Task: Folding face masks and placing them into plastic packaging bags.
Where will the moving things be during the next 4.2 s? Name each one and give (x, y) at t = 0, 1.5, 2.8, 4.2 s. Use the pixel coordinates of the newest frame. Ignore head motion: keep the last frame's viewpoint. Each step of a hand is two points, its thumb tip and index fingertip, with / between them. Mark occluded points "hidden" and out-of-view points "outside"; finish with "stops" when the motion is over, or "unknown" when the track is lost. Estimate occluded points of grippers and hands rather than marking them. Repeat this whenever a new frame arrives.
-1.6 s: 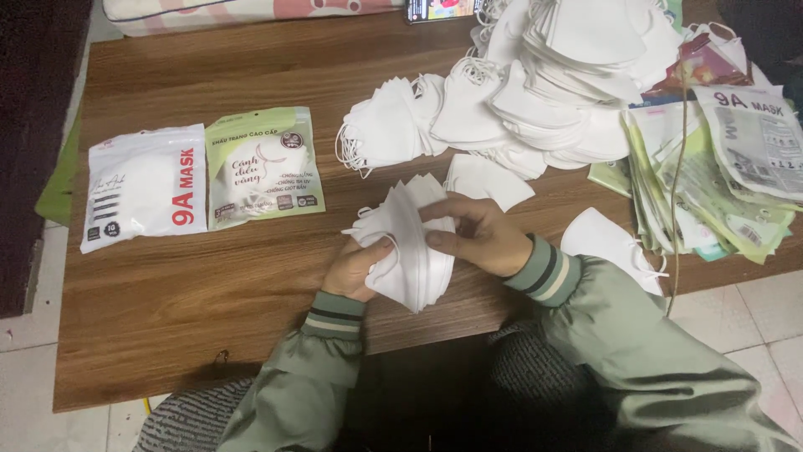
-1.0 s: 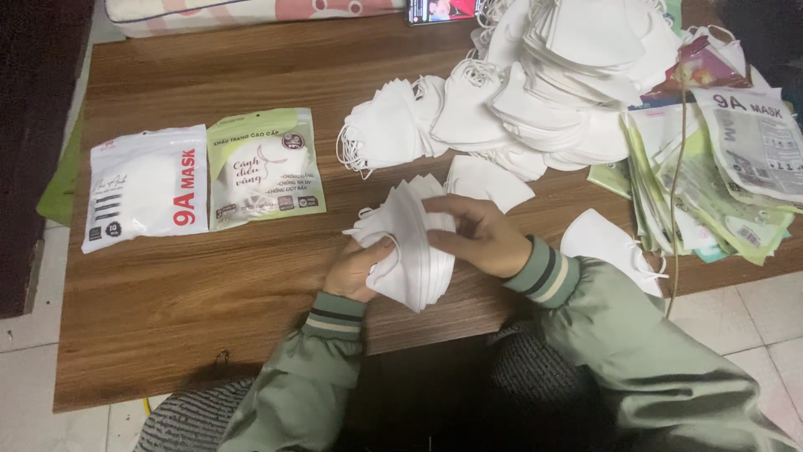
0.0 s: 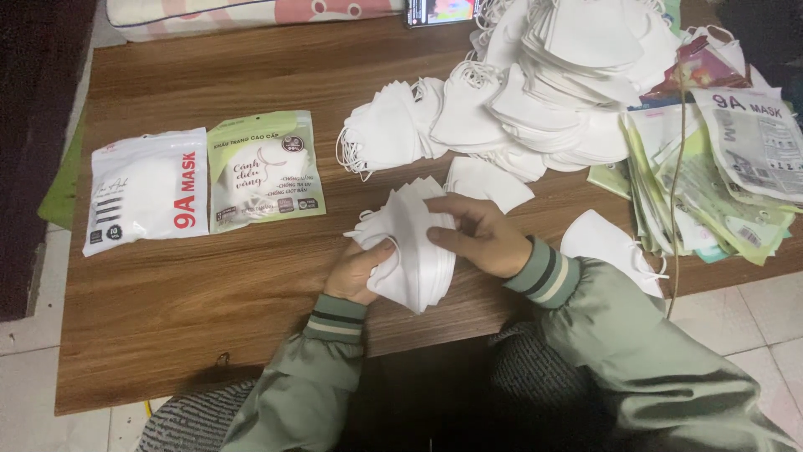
thick stack of white face masks: (406, 247) (409, 266) (398, 229) (226, 137)
white 9A mask bag with black and purple lettering: (755, 142) (755, 142) (755, 142) (751, 118)
left hand: (395, 237)/(410, 213) (413, 257)/(407, 237) (401, 261)/(385, 230) (264, 181)/(241, 149)
right hand: (428, 235)/(416, 204) (432, 255)/(416, 214) (419, 249)/(414, 229) (765, 163)/(759, 182)

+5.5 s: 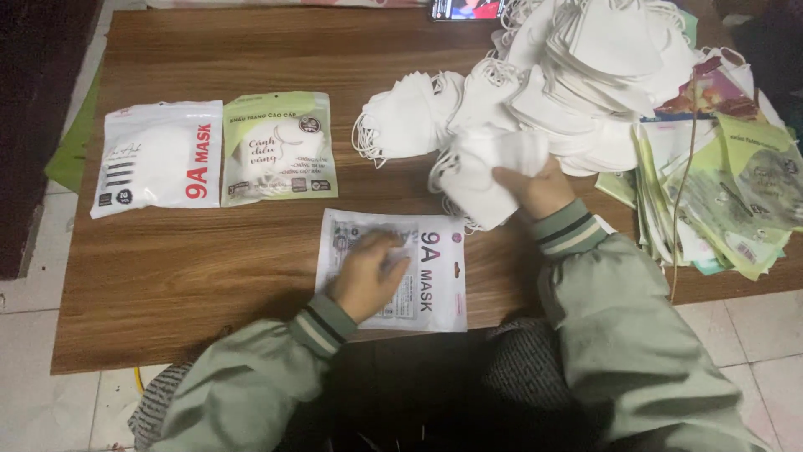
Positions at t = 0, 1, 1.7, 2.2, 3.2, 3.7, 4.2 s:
thick stack of white face masks: (487, 173) (467, 193) (470, 192) (471, 191) (391, 251) (396, 262) (398, 268)
white 9A mask bag with black and purple lettering: (390, 271) (354, 282) (333, 275) (359, 274) (332, 285) stops
left hand: (411, 258)/(408, 244) (442, 304)/(415, 251) (380, 235)/(377, 244) (375, 226)/(384, 237) (408, 259)/(386, 237) (367, 249)/(361, 246) (374, 255)/(370, 249)
right hand: (481, 167)/(497, 143) (466, 187)/(470, 171) (468, 187)/(471, 168) (470, 185)/(475, 166) (391, 251)/(389, 234) (397, 251)/(406, 232) (382, 269)/(392, 229)

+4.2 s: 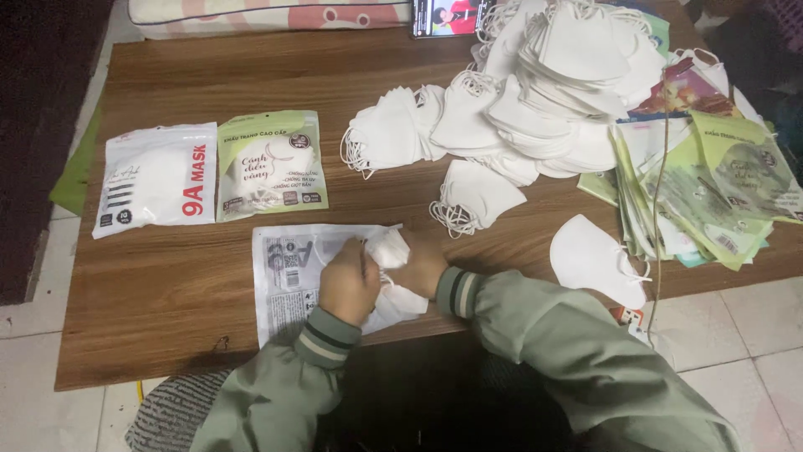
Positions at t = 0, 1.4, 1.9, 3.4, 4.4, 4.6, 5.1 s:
thick stack of white face masks: (391, 270) (354, 248) (354, 252) hidden hidden hidden hidden
white 9A mask bag with black and purple lettering: (326, 281) (329, 236) (363, 263) (155, 180) stops
small stack of white face masks: (479, 196) (479, 196) (479, 196) (479, 196) (461, 201) (443, 222) (430, 223)
left hand: (367, 258)/(363, 252) (387, 254)/(385, 254) (436, 293)/(434, 285) (184, 226)/(199, 192) (373, 227)/(374, 213) (376, 233)/(373, 222) (372, 238)/(373, 225)
right hand: (376, 272)/(385, 233) (369, 258)/(369, 255) (379, 260)/(373, 251) (459, 193)/(456, 186) (464, 206)/(481, 175) (439, 228)/(455, 192) (435, 225)/(458, 201)

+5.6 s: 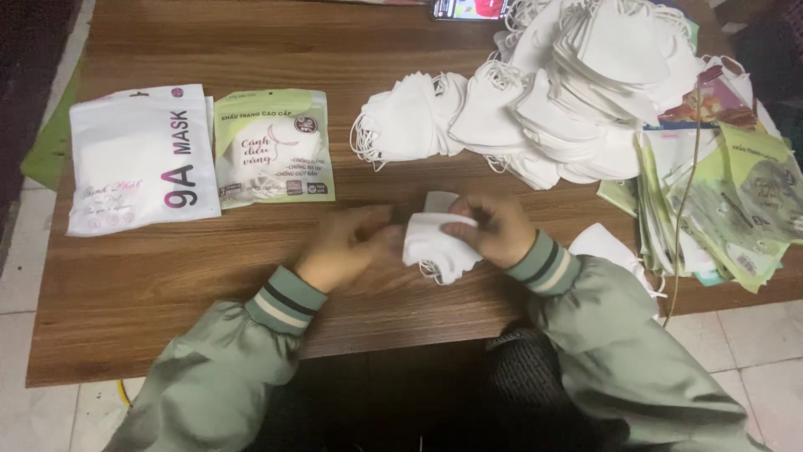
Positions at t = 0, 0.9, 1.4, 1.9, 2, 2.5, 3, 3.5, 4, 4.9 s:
single white face mask: (439, 241) (379, 220) (386, 224) hidden hidden hidden hidden hidden hidden hidden
single white face mask: hidden hidden (435, 248) (421, 251) (419, 253) (367, 206) (373, 215) (372, 217) hidden hidden
single white face mask: hidden hidden hidden hidden hidden hidden hidden (439, 240) (414, 258) (367, 215)
left hand: (395, 230)/(391, 214) (354, 196)/(361, 194) (369, 203)/(381, 201) (395, 221)/(401, 217) (399, 225)/(405, 220) (349, 192)/(356, 194) (351, 192)/(358, 195) (356, 198)/(363, 196) (392, 220)/(400, 221) (352, 198)/(355, 194)
right hand: (445, 227)/(450, 220) (445, 222)/(454, 189) (443, 217)/(441, 212) (429, 227)/(430, 221) (427, 227)/(428, 221) (436, 209)/(448, 185) (441, 220)/(456, 192) (447, 214)/(444, 208) (422, 229)/(422, 223) (441, 221)/(455, 187)

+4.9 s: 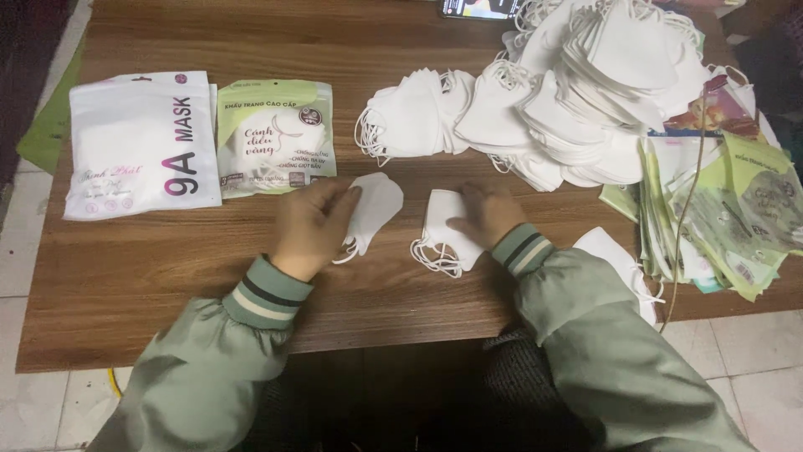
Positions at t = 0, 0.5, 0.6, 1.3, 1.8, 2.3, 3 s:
single white face mask: hidden (450, 228) (448, 233) (418, 253) (401, 235) (378, 217) (383, 223)
left hand: (358, 193)/(361, 189) (358, 193)/(363, 188) (359, 194)/(364, 189) (401, 216)/(409, 214) (386, 214)/(387, 207) (358, 196)/(361, 187) (363, 202)/(365, 192)
right hand: (445, 220)/(460, 187) (455, 207)/(460, 197) (450, 215)/(454, 204) (427, 229)/(429, 221) (428, 216)/(430, 201) (444, 222)/(458, 196) (447, 223)/(461, 193)

